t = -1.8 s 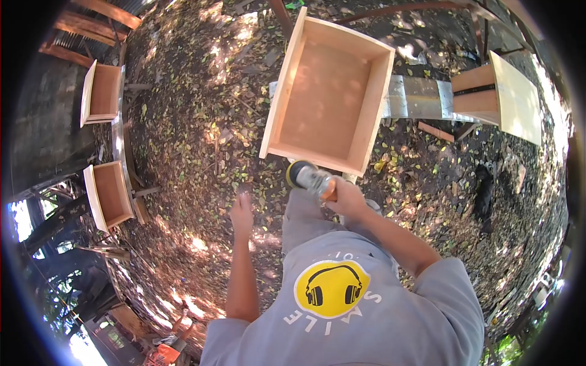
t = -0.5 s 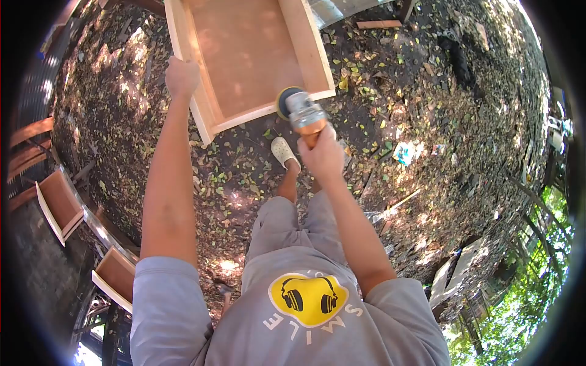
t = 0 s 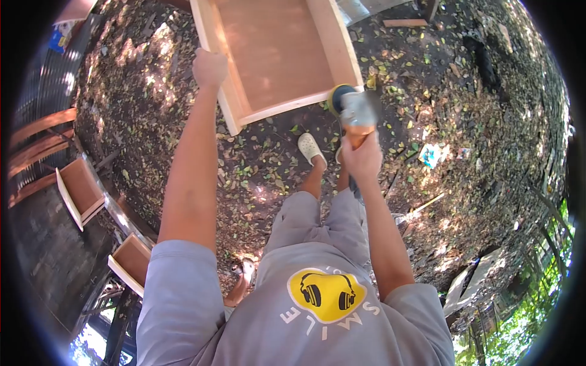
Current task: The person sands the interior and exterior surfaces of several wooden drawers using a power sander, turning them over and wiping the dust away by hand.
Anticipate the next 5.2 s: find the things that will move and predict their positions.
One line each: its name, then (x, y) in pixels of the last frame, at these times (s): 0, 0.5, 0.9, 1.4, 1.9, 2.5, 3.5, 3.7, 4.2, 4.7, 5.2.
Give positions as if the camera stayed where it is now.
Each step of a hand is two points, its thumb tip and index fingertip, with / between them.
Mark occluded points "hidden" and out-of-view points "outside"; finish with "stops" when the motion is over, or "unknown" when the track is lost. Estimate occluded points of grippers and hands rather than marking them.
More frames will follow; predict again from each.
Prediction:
open wooden drawer: (275, 48) (275, 48) (270, 41) (273, 43) (263, 36) (262, 30) (264, 27) (266, 19) (267, 11) (271, 26) (275, 34)
orange and grey power sander: (355, 112) (308, 121) (394, 110) (271, 139) (360, 115) (382, 110) (356, 32) outside outside (361, 34) (380, 107)
right hand: (348, 138)/(365, 134) (312, 149)/(329, 132) (379, 126)/(397, 128) (280, 162)/(290, 143) (350, 136)/(369, 132) (371, 129)/(388, 122) (350, 50)/(369, 52) (338, 6)/(357, 7) outside (360, 53)/(378, 53) (374, 127)/(391, 126)

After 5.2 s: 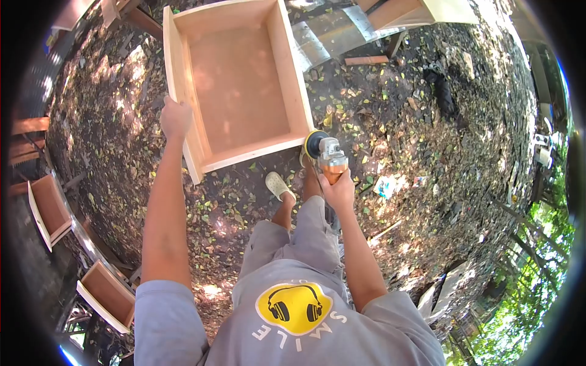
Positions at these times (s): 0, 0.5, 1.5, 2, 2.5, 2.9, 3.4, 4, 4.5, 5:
open wooden drawer: (236, 87) (235, 77) (231, 83) (235, 89) (234, 81) (233, 73) (233, 77) (236, 86) stops
orange and grey power sander: (330, 156) (312, 62) (311, 71) (332, 152) (324, 94) (305, 5) (316, 44) (340, 165) (344, 155) (343, 145)
right hand: (322, 175)/(340, 173) (308, 83)/(326, 80) (308, 92)/(326, 87) (325, 173)/(343, 166) (320, 109)/(323, 106) (299, 12)/(304, 17) (311, 52)/(314, 58) (336, 173)/(335, 176) (342, 159)/(340, 164) (342, 150)/(339, 158)

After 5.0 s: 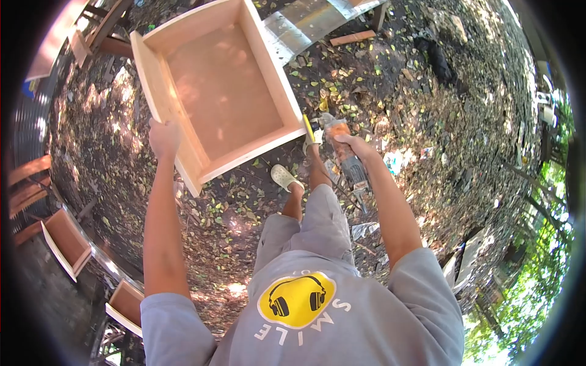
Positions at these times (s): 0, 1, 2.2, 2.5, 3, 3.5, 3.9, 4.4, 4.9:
open wooden drawer: (220, 91) (213, 85) (211, 97) (214, 96) (213, 96) (212, 93) (207, 87) (211, 77) (216, 83)
orange and grey power sander: (337, 132) (287, 18) (219, 183) (228, 186) (323, 148) (241, 161) (300, 126) (269, 29) (279, 66)
right hand: (336, 138)/(335, 146) (283, 21)/(285, 29) (235, 206)/(240, 181) (242, 209)/(251, 185) (313, 171)/(331, 165) (255, 183)/(268, 166) (316, 146)/(322, 118) (293, 28)/(286, 11) (306, 66)/(296, 48)

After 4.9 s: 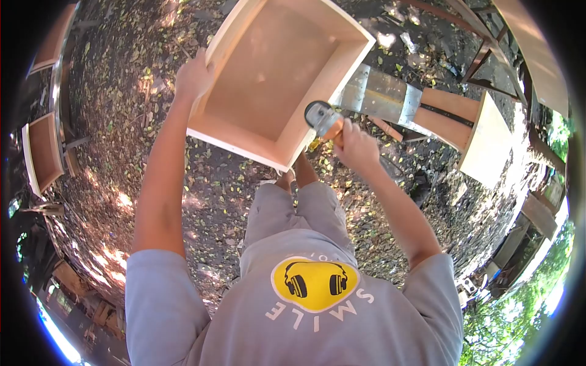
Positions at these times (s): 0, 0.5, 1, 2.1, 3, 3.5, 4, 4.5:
open wooden drawer: (275, 75) (272, 79) (282, 64) (281, 57) (268, 60) (273, 60) (272, 64) (268, 66)
orange and grey power sander: (325, 121) (297, 164) (357, 83) outside outside (416, 64) outside (339, 6)
left hand: (210, 63)/(201, 53) (212, 61)/(204, 49) (211, 64)/(200, 54) (208, 69)/(196, 62) (208, 68)/(200, 62) stops
right hand: (339, 143)/(349, 124) (310, 180)/(318, 166) (367, 107)/(380, 93) (333, 19)/(350, 13) outside (412, 66)/(415, 69) outside (366, 5)/outside

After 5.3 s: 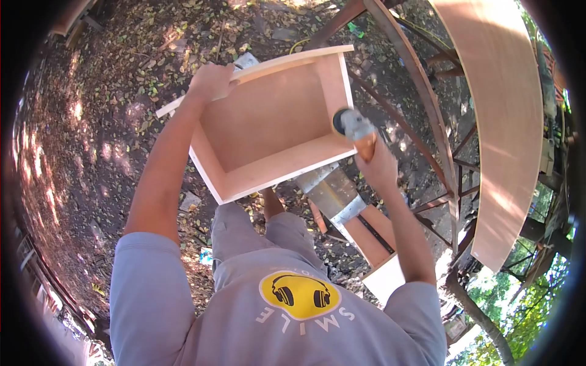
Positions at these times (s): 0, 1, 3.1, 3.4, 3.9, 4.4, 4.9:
open wooden drawer: (270, 124) (320, 115) (216, 161) (220, 162) (234, 163) (251, 175) (251, 171)
orange and grey power sander: (357, 130) (323, 223) (271, 174) (271, 166) (240, 117) (280, 175) (271, 173)
left hand: (235, 81)/(227, 73) (295, 113)/(319, 106) (240, 160)/(257, 150) (239, 163)/(256, 151) (241, 153)/(259, 144) (242, 151)/(263, 147) (244, 152)/(264, 147)
right hand: (360, 154)/(374, 137) (309, 239)/(322, 236) (285, 158)/(295, 152) (281, 155)/(287, 145) (237, 120)/(252, 118) (276, 172)/(288, 174) (259, 178)/(270, 184)

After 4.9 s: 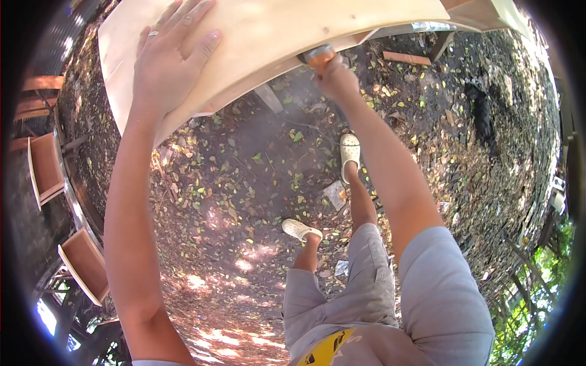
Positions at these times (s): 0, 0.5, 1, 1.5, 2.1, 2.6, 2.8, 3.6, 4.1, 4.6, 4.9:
open wooden drawer: (261, 32) (248, 48) (227, 50) (257, 34) (261, 31) (249, 31) (260, 18) (287, 9) (271, 20) (263, 32) (255, 44)
orange and grey power sander: (319, 58) (238, 82) (225, 99) (251, 93) (299, 64) (247, 92) (285, 76) (327, 59) (351, 51) (276, 79) (290, 68)
left hand: (214, 31)/outside (210, 34)/(210, 1) (213, 36)/(205, 3) (210, 30)/outside (211, 30)/outside (205, 33)/(209, 2) (203, 33)/(208, 0) (205, 29)/outside (206, 28)/outside (203, 27)/outside (199, 29)/outside
right hand: (321, 75)/(336, 65) (237, 84)/(240, 73) (237, 105)/(240, 93) (265, 107)/(275, 96) (299, 77)/(316, 68) (246, 88)/(251, 82) (289, 67)/(298, 56) (329, 31)/(333, 18) (347, 62)/(363, 53) (282, 87)/(289, 72) (293, 86)/(307, 73)

